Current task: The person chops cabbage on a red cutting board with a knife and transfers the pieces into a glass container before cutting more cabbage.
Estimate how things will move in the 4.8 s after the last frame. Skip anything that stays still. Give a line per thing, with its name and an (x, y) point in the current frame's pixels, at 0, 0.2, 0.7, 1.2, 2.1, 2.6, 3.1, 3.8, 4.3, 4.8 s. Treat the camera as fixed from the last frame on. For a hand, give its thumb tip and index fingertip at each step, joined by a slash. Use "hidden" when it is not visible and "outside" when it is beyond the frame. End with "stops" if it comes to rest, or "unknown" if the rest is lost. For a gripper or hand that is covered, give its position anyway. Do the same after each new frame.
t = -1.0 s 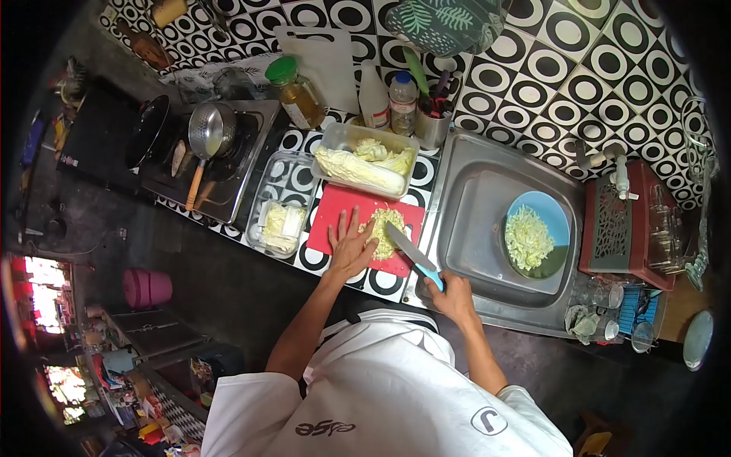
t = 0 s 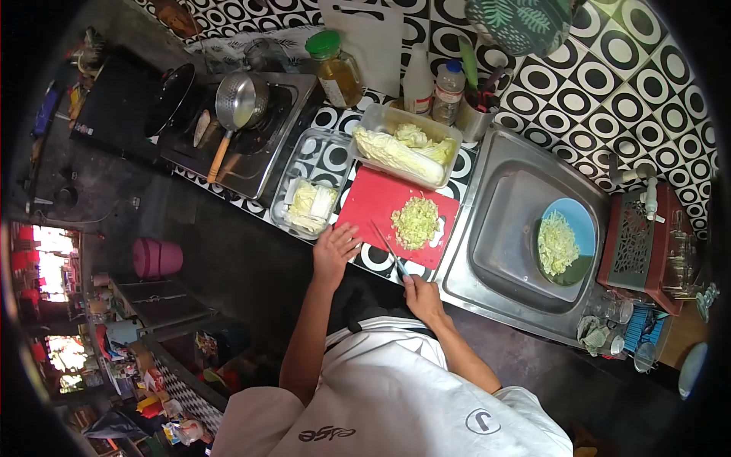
kitchen knife with blue handle: (391, 252) (392, 240) (365, 219) (346, 256) (380, 236) (376, 245) (381, 244) (382, 238) (387, 240) (375, 234)
left hand: (328, 226)/(350, 224) (305, 231)/(318, 227) (293, 212)/(291, 204) (301, 199)/(311, 191) (284, 201)/(288, 183) (284, 198)/(281, 182) (293, 208)/(295, 191) (306, 224)/(308, 220) (294, 182)/(301, 184) (302, 193)/(304, 182)
right hand: (409, 276)/(409, 284) (403, 265)/(406, 274) (362, 244)/(364, 245) (337, 280)/(337, 282) (372, 259)/(380, 256) (372, 271)/(376, 267) (371, 268)/(377, 267) (372, 263)/(380, 262) (376, 263)/(379, 262) (367, 259)/(375, 256)

